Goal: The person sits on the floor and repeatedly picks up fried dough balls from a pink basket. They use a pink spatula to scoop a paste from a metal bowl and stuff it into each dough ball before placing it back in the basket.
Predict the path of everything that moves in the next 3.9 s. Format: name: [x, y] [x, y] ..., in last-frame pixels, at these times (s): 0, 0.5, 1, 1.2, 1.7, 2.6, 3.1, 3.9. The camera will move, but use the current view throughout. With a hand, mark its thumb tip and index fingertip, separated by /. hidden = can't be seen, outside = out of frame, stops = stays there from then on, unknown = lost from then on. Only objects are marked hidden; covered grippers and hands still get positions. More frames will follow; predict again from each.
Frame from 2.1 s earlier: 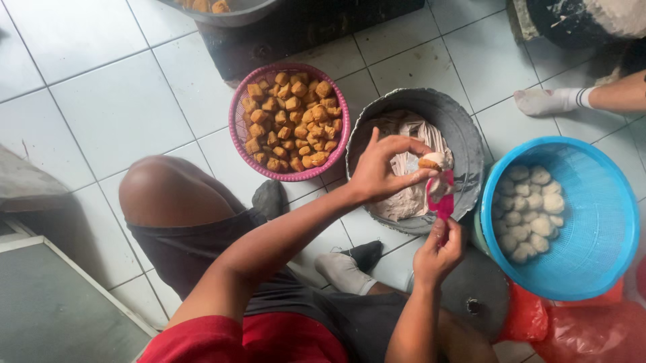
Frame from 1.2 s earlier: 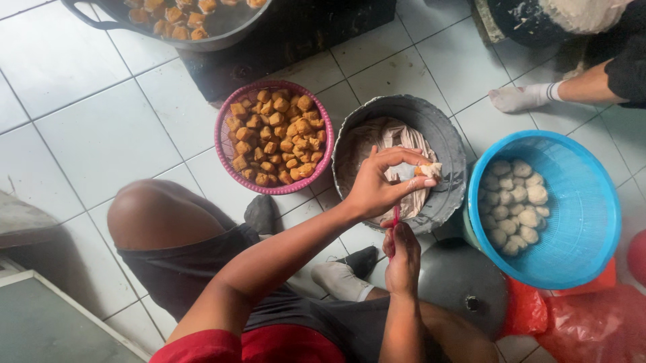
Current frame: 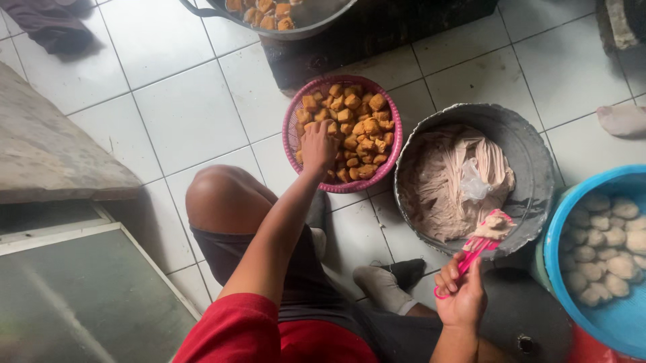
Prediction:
pink plastic spatula: [476, 249] [473, 252] [481, 239] [491, 239] [490, 235] [499, 234] [513, 239] [520, 247]
golden fried dough ball: hidden hidden [411, 157] [450, 240] [460, 238] [488, 209] [508, 214] [489, 187]
left hand: [332, 139]/[328, 122] [337, 116]/[329, 106] [408, 167]/[410, 153] [442, 244]/[454, 233] [443, 232]/[455, 223] [491, 215]/[488, 208] [492, 230]/[515, 200] [478, 197]/[494, 176]
right hand: [481, 259]/[458, 256] [474, 264]/[454, 261] [469, 244]/[460, 245] [466, 243]/[468, 243] [458, 240]/[461, 238] [498, 247]/[472, 240] [511, 255]/[504, 249] [514, 263]/[519, 259]

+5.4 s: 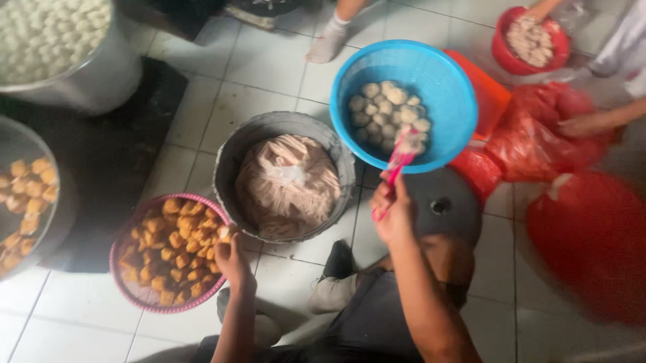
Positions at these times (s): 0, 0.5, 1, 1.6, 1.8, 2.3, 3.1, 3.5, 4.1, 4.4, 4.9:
pink plastic spatula: [397, 164] [312, 217] [298, 206] [285, 229] [272, 237] [267, 213] [268, 206] [274, 220] [267, 209] [274, 202] [260, 202]
golden fried dough ball: [225, 233] [105, 268] hidden hidden hidden hidden hidden hidden hidden hidden hidden
golden fried dough ball: hidden hidden hidden hidden hidden [251, 235] [257, 227] [235, 209] [234, 216] [210, 211] [209, 210]
left hand: [236, 236]/[234, 234] [111, 262]/[111, 266] [169, 267]/[152, 266] [187, 281]/[173, 274] [179, 278]/[170, 272] [244, 241]/[248, 226] [251, 230]/[257, 228] [239, 221]/[233, 210] [243, 224]/[235, 205] [225, 219]/[208, 203] [219, 214]/[207, 200]
right hand: [401, 177]/[386, 180] [317, 217]/[309, 226] [299, 217]/[294, 216] [298, 227]/[297, 228] [283, 233]/[276, 234] [263, 235]/[261, 229] [264, 223]/[263, 221] [279, 221]/[273, 231] [273, 221]/[279, 214] [282, 214]/[288, 209] [271, 213]/[274, 210]

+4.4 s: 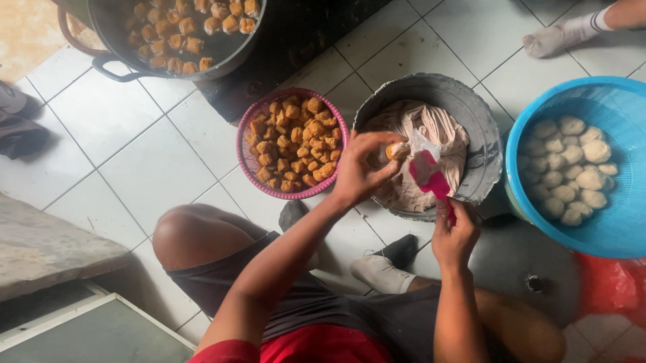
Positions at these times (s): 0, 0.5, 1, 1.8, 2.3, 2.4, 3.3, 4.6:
pink plastic spatula: [438, 185] [438, 179] [409, 184] [432, 178] [424, 196] [421, 199] [416, 175] [422, 181]
golden fried dough ball: [396, 151] [396, 151] [373, 117] hidden hidden hidden hidden hidden
golden fried dough ball: hidden hidden hidden hidden hidden hidden [392, 183] [402, 172]
left hand: [400, 168]/[401, 144] [401, 160]/[403, 141] [380, 126]/[379, 120] [245, 119]/[244, 115] [263, 153]/[254, 146] [272, 143]/[271, 142] [394, 191]/[389, 178] [402, 189]/[405, 155]
right hand: [437, 201]/[443, 200] [442, 196]/[442, 195] [416, 190]/[398, 195] [436, 184]/[420, 186] [424, 206]/[412, 207] [418, 209]/[408, 210] [404, 186]/[398, 186] [418, 193]/[418, 193]

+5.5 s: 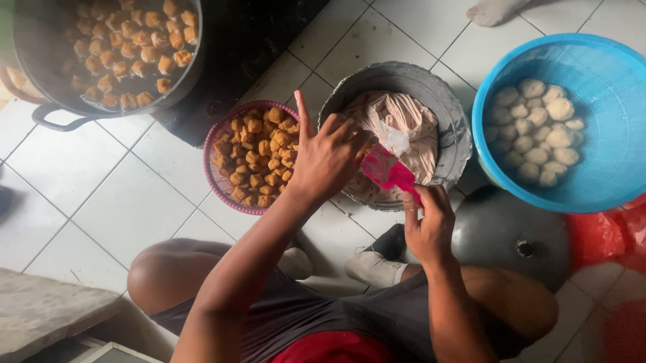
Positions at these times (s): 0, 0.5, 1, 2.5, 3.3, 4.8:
pink plastic spatula: [400, 176] [391, 196] [389, 187] [375, 194] [380, 188] [396, 195]
golden fried dough ball: [362, 147] [400, 144] [392, 138] hidden hidden hidden
golden fried dough ball: hidden hidden hidden hidden [305, 160] [368, 173]
left hand: [362, 151]/[369, 135] [405, 163]/[399, 143] [401, 154]/[397, 137] [261, 167]/[255, 162] [315, 167]/[307, 170] [363, 176]/[368, 174]
right hand: [407, 195]/[412, 190] [399, 203]/[385, 206] [398, 205]/[386, 207] [388, 203]/[383, 198] [373, 202]/[377, 201] [399, 202]/[389, 203]

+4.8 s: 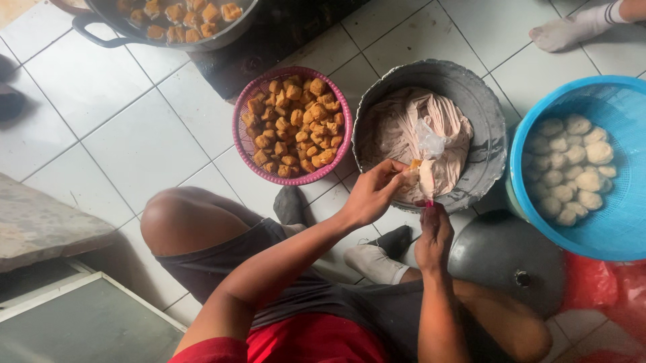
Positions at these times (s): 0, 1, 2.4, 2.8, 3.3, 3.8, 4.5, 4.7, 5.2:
pink plastic spatula: [429, 201] [452, 191] [426, 177] [430, 181] [422, 177] [436, 140] [417, 129] [420, 122] [419, 120]
golden fried dough ball: [411, 172] [409, 147] [201, 50] hidden hidden hidden hidden hidden hidden
golden fried dough ball: hidden hidden hidden hidden hidden [406, 152] [404, 122] [406, 119] [380, 89]
left hand: [406, 175]/[409, 173] [401, 162]/[408, 141] [216, 49]/[200, 50] [271, 123]/[269, 109] [287, 110]/[276, 103] [405, 150]/[396, 145] [407, 130]/[405, 114] [401, 129]/[401, 98] [386, 100]/[381, 85]
right hand: [432, 208]/[418, 206] [447, 205]/[456, 201] [433, 180]/[415, 191] [435, 180]/[419, 186] [422, 181]/[410, 186] [422, 154]/[417, 151] [423, 143]/[407, 151] [425, 138]/[417, 142] [424, 132]/[429, 131]

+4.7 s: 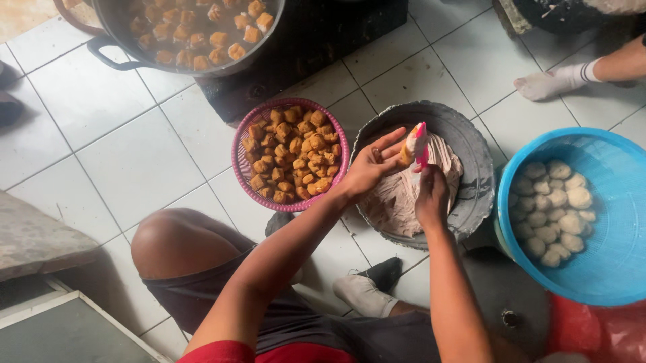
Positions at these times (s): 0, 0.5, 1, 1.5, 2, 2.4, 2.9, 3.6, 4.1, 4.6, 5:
pink plastic spatula: [422, 154] [421, 152] [426, 127] [398, 161] [422, 197] [386, 212] [383, 216] [422, 193] [424, 188] [430, 185] [450, 184]
golden fried dough ball: [409, 151] [386, 121] [392, 105] [328, 103] hidden hidden hidden hidden hidden hidden hidden
golden fried dough ball: hidden hidden hidden hidden hidden hidden hidden hidden [399, 191] [409, 207] [412, 201]
left hand: [403, 160]/[405, 131] [391, 132]/[387, 117] [392, 114]/[394, 96] [333, 104]/[331, 107] [250, 96]/[239, 84] [298, 178]/[296, 161] [292, 185]/[294, 185] [333, 181]/[330, 178] [401, 198]/[398, 182] [398, 215]/[406, 208] [405, 200]/[407, 185]
right hand: [427, 171]/[418, 173] [425, 165]/[430, 164] [434, 140]/[434, 143] [404, 168]/[391, 176] [428, 207]/[422, 216] [398, 222]/[397, 220] [391, 222]/[385, 217] [406, 202]/[407, 202] [399, 200]/[400, 199] [413, 202]/[413, 201] [426, 202]/[429, 196]

